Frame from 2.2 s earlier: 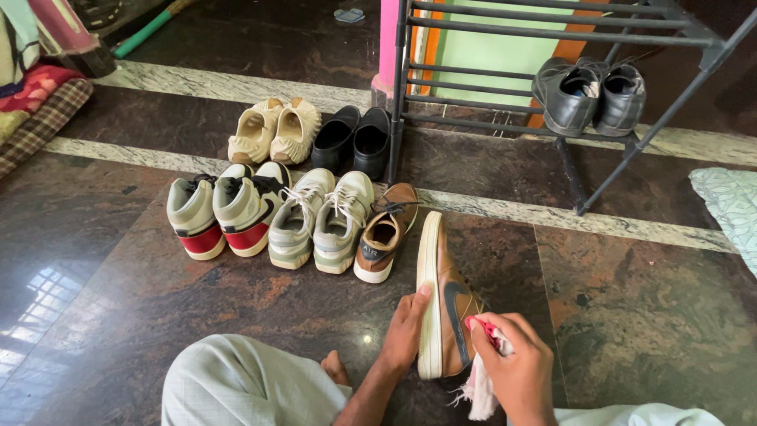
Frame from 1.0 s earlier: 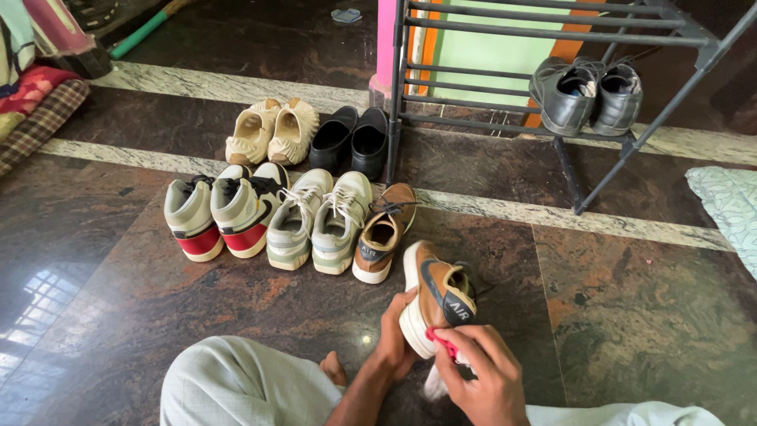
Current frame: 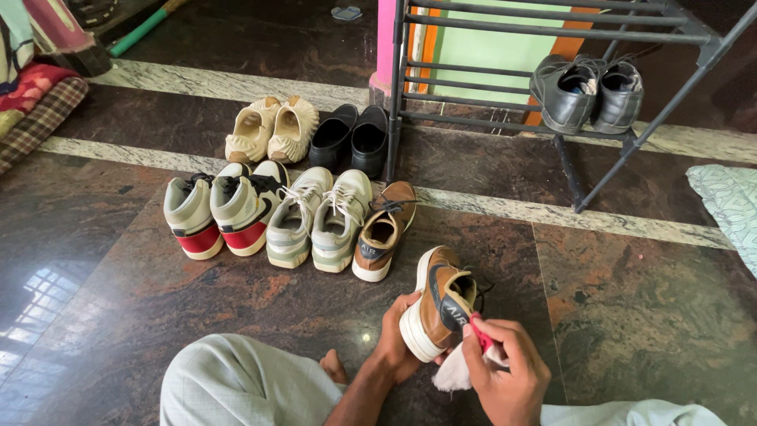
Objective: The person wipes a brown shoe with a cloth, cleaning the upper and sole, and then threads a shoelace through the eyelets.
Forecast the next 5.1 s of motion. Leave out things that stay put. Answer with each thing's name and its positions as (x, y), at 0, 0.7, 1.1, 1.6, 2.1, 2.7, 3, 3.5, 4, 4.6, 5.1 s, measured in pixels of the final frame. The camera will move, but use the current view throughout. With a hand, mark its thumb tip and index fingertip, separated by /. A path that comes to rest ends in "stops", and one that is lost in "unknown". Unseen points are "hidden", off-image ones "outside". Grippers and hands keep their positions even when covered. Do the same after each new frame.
brown sneaker with white sole and black laces: (440, 303) (443, 308) (445, 297) (434, 291) (433, 292) (439, 287) (432, 280) (468, 291) (482, 301) (447, 307) (450, 310)
red and white cloth: (468, 353) (459, 358) (457, 368) (441, 371) (439, 374) (455, 364) (466, 351) (475, 361) (496, 358) (457, 362) (454, 358)
left hand: (415, 289)/(452, 311) (419, 292)/(456, 303) (410, 290)/(453, 314) (402, 286)/(447, 295) (408, 289)/(441, 292) (410, 291)/(444, 292) (411, 289)/(419, 272) (456, 331)/(439, 277) (468, 374)/(446, 283) (454, 356)/(453, 291) (459, 371)/(466, 312)
right hand: (469, 331)/(480, 319) (461, 333)/(468, 320) (471, 333)/(475, 326) (440, 351)/(448, 343) (440, 351)/(448, 343) (446, 343)/(453, 333) (457, 335)/(462, 322) (477, 328)/(480, 312) (497, 321)/(506, 311) (448, 342)/(455, 329) (443, 329)/(453, 317)

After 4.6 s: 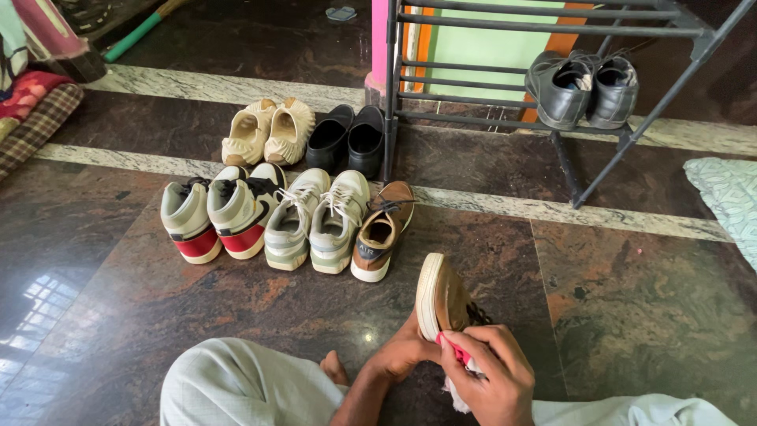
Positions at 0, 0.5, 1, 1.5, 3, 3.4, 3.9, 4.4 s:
brown sneaker with white sole and black laces: (446, 305) (449, 309) (449, 323) (445, 322) (443, 316) (446, 326) stops
red and white cloth: (457, 361) (452, 356) (460, 318) (451, 335) (446, 340) (453, 323) (461, 318) (449, 320)
left hand: (454, 355)/(451, 289) (459, 370)/(465, 310) (458, 352)/(466, 329) (447, 361)/(458, 320) (451, 353)/(450, 303) (446, 364)/(460, 318) stops
right hand: (447, 341)/(454, 328) (442, 328)/(451, 316) (459, 269)/(468, 259) (456, 311)/(461, 291) (442, 316)/(455, 301) (454, 297)/(466, 285) (460, 291)/(469, 277) (449, 292)/(454, 285)

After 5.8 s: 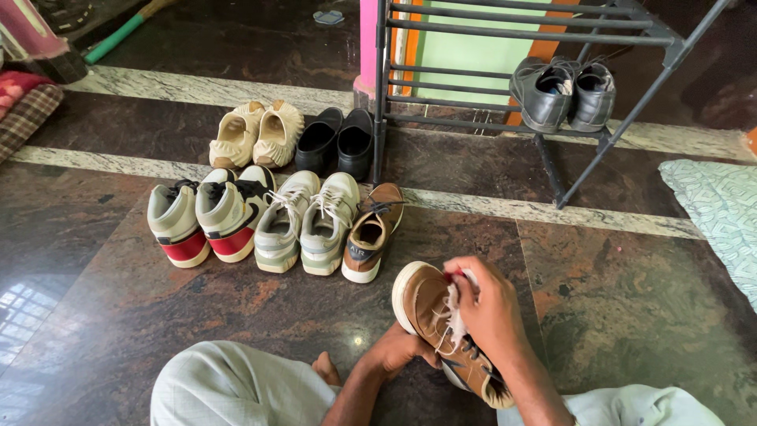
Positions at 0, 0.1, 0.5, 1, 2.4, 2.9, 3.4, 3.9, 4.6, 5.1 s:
brown sneaker with white sole and black laces: (450, 331) (449, 330) (450, 333) (435, 308) (453, 330) (443, 333) (452, 332) (453, 332) (439, 310) (432, 313)
red and white cloth: (455, 305) (465, 308) (461, 300) (422, 322) (471, 313) (433, 284) (486, 303) (476, 301) (495, 300) (454, 276)
left hand: (436, 363)/(449, 326) (436, 363)/(448, 324) (437, 364)/(448, 325) (437, 349)/(445, 310) (434, 360)/(448, 321) (433, 362)/(447, 326) (434, 361)/(444, 324) (440, 361)/(443, 308) (429, 334)/(423, 292) (436, 323)/(428, 285)
right hand: (457, 278)/(453, 267) (468, 289)/(463, 276) (461, 283)/(457, 268) (417, 326)/(413, 298) (471, 298)/(468, 284) (427, 266)/(421, 255) (479, 312)/(467, 292) (464, 282)/(464, 273) (486, 295)/(476, 281) (439, 270)/(436, 258)

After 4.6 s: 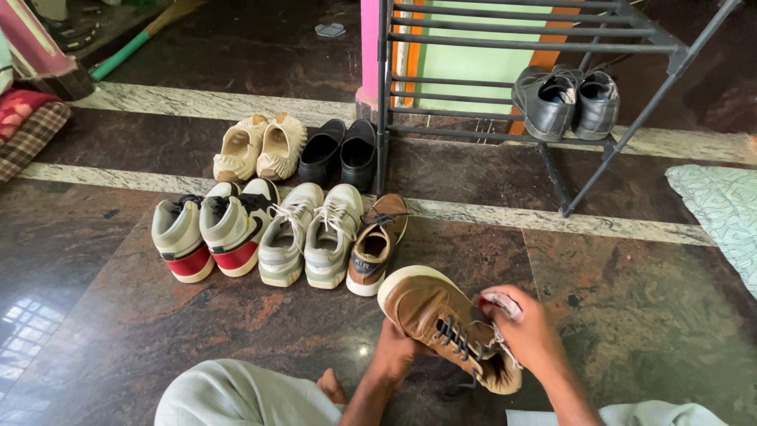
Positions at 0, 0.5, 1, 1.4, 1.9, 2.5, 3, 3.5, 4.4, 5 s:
brown sneaker with white sole and black laces: (445, 323) (438, 327) (443, 324) (436, 326) (437, 317) (415, 311) (434, 316) (418, 315) (432, 314) (423, 313)
red and white cloth: (502, 312) (460, 291) (509, 320) (459, 292) (495, 307) (444, 303) (501, 327) (436, 296) (499, 324) (467, 306)
left hand: (435, 348)/(429, 305) (442, 337)/(433, 298) (431, 340)/(418, 300) (440, 333)/(431, 300) (430, 329)/(423, 299) (427, 330)/(418, 298) (423, 326)/(407, 296) (429, 340)/(412, 300) (423, 327)/(404, 296) (424, 325)/(409, 296)
right hand: (492, 308)/(482, 293) (444, 284)/(441, 273) (502, 306)/(496, 294) (446, 279)/(444, 271) (484, 301)/(482, 291) (431, 300)/(436, 289) (497, 311)/(499, 298) (431, 280)/(427, 267) (494, 312)/(488, 298) (471, 298)/(465, 283)

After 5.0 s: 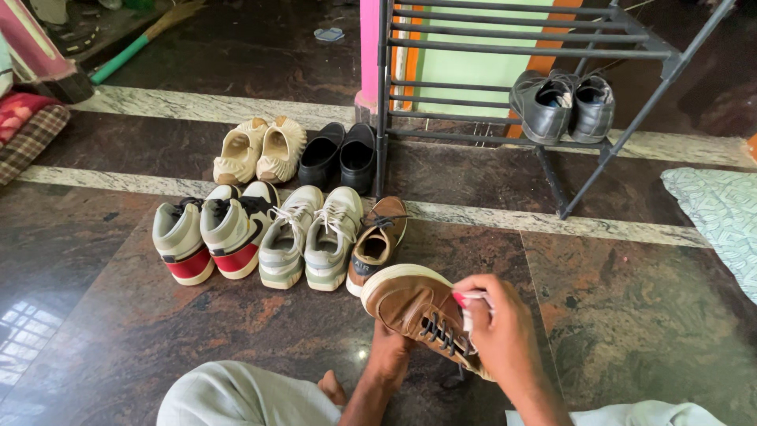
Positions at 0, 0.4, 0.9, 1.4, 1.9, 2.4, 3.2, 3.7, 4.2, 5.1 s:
brown sneaker with white sole and black laces: (423, 315) (439, 325) (436, 326) (438, 328) (440, 323) (430, 305) (431, 330) (438, 340) (444, 345) (444, 345)
red and white cloth: (468, 308) (495, 313) (480, 299) (483, 312) (510, 341) (509, 347) (485, 358) (486, 355) (493, 356) (529, 363)
left hand: (425, 327)/(410, 298) (431, 331)/(411, 299) (433, 334)/(417, 302) (435, 332)/(422, 300) (423, 330)/(408, 309) (410, 325)/(414, 303) (437, 334)/(405, 304) (438, 338)/(418, 329) (437, 326)/(439, 296) (402, 311)/(394, 280)
right hand: (472, 299)/(466, 285) (489, 313)/(488, 295) (474, 298)/(473, 281) (477, 303)/(475, 288) (500, 327)/(498, 310) (501, 337)/(494, 317) (474, 345)/(472, 334) (467, 340)/(463, 358) (469, 339)/(464, 347) (540, 321)/(533, 332)

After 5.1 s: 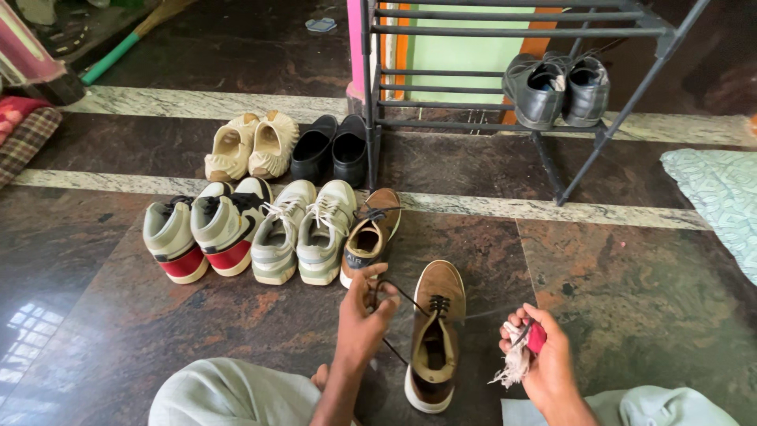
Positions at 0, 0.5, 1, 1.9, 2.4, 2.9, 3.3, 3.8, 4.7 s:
brown sneaker with white sole and black laces: (435, 334) (435, 334) (435, 334) (437, 331) (432, 307) (452, 320) (436, 305) (421, 298) (433, 301)
red and white cloth: (520, 349) (466, 343) (476, 336) (473, 343) (465, 363) (486, 327) (475, 324) (443, 337) (444, 351)
left hand: (391, 303)/(383, 271) (434, 314)/(445, 291) (399, 300)/(364, 274) (432, 342)/(403, 307) (415, 317)/(416, 305) (430, 321)/(444, 322) (423, 319)/(436, 316) (416, 310)/(431, 309) (428, 316)/(436, 312)
right hand: (531, 307)/(524, 318) (440, 349)/(470, 302) (451, 332)/(474, 314) (473, 344)/(473, 332) (468, 360)/(465, 348) (493, 322)/(489, 307) (480, 337)/(486, 316) (438, 357)/(447, 350) (427, 356)/(456, 364)

